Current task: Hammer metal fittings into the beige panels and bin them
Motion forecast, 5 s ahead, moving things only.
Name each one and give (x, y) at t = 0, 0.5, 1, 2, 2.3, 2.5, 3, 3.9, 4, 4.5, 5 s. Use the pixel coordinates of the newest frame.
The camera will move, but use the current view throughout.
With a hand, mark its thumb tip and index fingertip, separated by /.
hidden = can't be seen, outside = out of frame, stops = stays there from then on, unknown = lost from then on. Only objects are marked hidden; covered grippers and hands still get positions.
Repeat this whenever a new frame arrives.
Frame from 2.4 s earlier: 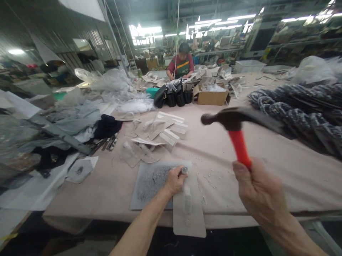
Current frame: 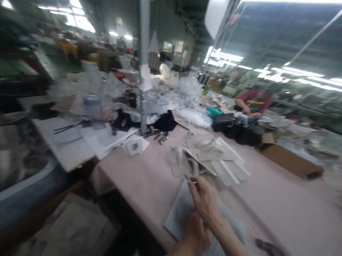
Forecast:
red and black claw hammer: (270, 248) (270, 248) (270, 248) outside outside outside outside outside outside outside outside
cylindrical metal punch: hidden (213, 217) (203, 212) (237, 225) (238, 228) (239, 235) (238, 233) (239, 235) (240, 235) (238, 230) (253, 223)
beige panel with handle: (199, 163) (197, 164) outside outside outside outside outside outside outside outside outside
left hand: (218, 226)/(219, 218) (215, 224)/(215, 216) (211, 216)/(202, 205) (244, 235)/(240, 229) (243, 237)/(242, 234) (241, 241)/(245, 239) (240, 239)/(243, 238) (239, 242)/(246, 238) (241, 243)/(245, 243) (244, 242)/(242, 234) (264, 236)/(255, 225)
right hand: (191, 182)/(189, 180) (214, 169)/(211, 170) outside outside outside outside outside outside outside outside outside

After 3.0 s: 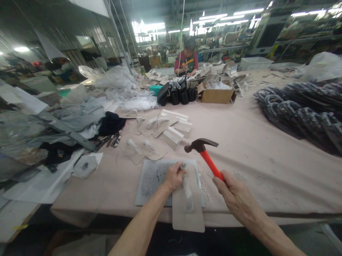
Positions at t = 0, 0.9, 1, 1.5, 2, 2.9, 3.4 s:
red and black claw hammer: (219, 176) (214, 181) (217, 179) (229, 187) stops
cylindrical metal punch: (183, 168) (183, 168) (184, 168) (182, 166) (177, 156) (189, 168) (190, 169)
beige panel with handle: (188, 198) (187, 199) (187, 198) (188, 198) (195, 204) (198, 199) (198, 200)
left hand: (184, 170)/(186, 168) (185, 172)/(188, 167) (185, 172)/(188, 170) (186, 170)/(186, 166) (183, 159)/(181, 156) (193, 171)/(192, 169) (193, 174)/(194, 171)
right hand: (215, 176)/(221, 185) (211, 184)/(215, 190) (216, 183)/(219, 189) (189, 200)/(184, 197) (191, 188)/(193, 180) (230, 189)/(234, 186) (227, 190)/(227, 191)

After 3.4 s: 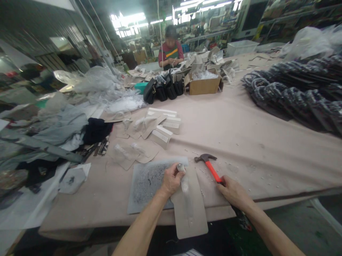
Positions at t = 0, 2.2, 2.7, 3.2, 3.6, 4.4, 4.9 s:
red and black claw hammer: (220, 183) hidden hidden (208, 155) stops
cylindrical metal punch: (180, 169) (127, 182) (133, 181) (138, 180) (142, 179) (141, 178) (162, 166)
beige panel with handle: (189, 201) hidden outside hidden hidden hidden hidden
beige panel with handle: (142, 151) (142, 151) (142, 151) (142, 151) (142, 151) (176, 176) (180, 196)
left hand: (183, 173)/(184, 170) (133, 179)/(132, 177) unknown

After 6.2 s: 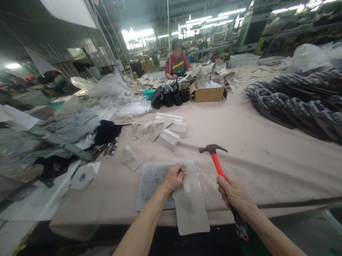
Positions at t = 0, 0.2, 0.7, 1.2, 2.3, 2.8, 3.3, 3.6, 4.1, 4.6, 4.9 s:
red and black claw hammer: (223, 179) (217, 177) (206, 185) (212, 181) hidden hidden (218, 181) (218, 181) (218, 181) (218, 181) (223, 179)
cylindrical metal punch: (184, 169) (184, 168) (182, 172) (184, 171) hidden hidden (154, 163) (166, 167) (180, 166) (183, 165) (184, 165)
beige panel with handle: (191, 200) (191, 199) (191, 201) (191, 201) hidden hidden (188, 187) (198, 194) (194, 198) stops
right hand: (217, 175)/(221, 184) (213, 181)/(218, 188) (208, 183)/(211, 189) (210, 183)/(214, 190) unknown

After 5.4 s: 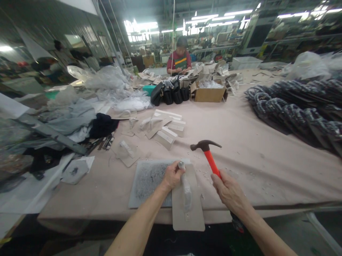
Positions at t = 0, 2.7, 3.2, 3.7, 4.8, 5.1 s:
red and black claw hammer: (217, 176) hidden hidden (223, 182) stops
cylindrical metal punch: (182, 166) hidden hidden hidden (147, 175) (155, 168)
beige panel with handle: (188, 198) hidden outside hidden hidden hidden
beige panel with handle: (128, 152) (128, 152) (128, 152) (128, 152) (182, 195) (181, 196)

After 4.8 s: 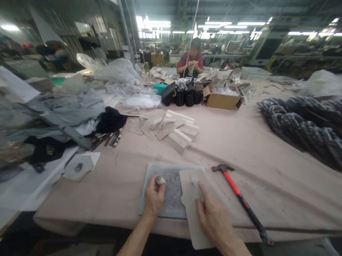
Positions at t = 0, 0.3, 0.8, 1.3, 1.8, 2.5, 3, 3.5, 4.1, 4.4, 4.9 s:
red and black claw hammer: (239, 196) (239, 196) (239, 196) (240, 197) (250, 190) (238, 203) (239, 196) stops
cylindrical metal punch: (160, 181) (172, 175) (191, 172) (192, 173) (195, 176) (195, 180) (196, 176) (178, 166) (177, 176) (184, 172) (190, 170)
beige panel with handle: (197, 208) (198, 209) (203, 209) (202, 211) (202, 213) (200, 215) (202, 212) (199, 211) (198, 219) (205, 217) (201, 207)
left hand: (166, 182)/(162, 177) (179, 178)/(176, 174) (197, 175)/(195, 173) (196, 177)/(196, 174) (197, 182)/(199, 178) (196, 182)/(199, 178) (199, 182)/(199, 178) (185, 171)/(181, 168) (184, 180)/(181, 175) (190, 175)/(187, 171) (196, 174)/(194, 170)
right hand: (198, 198)/(198, 181) (199, 207)/(197, 190) (211, 199)/(207, 189) (245, 204)/(246, 203) (242, 194)/(244, 202) (235, 205)/(239, 213) (222, 199)/(214, 187) (217, 201)/(211, 196) (198, 217)/(199, 205) (206, 203)/(204, 188) (194, 199)/(198, 186)

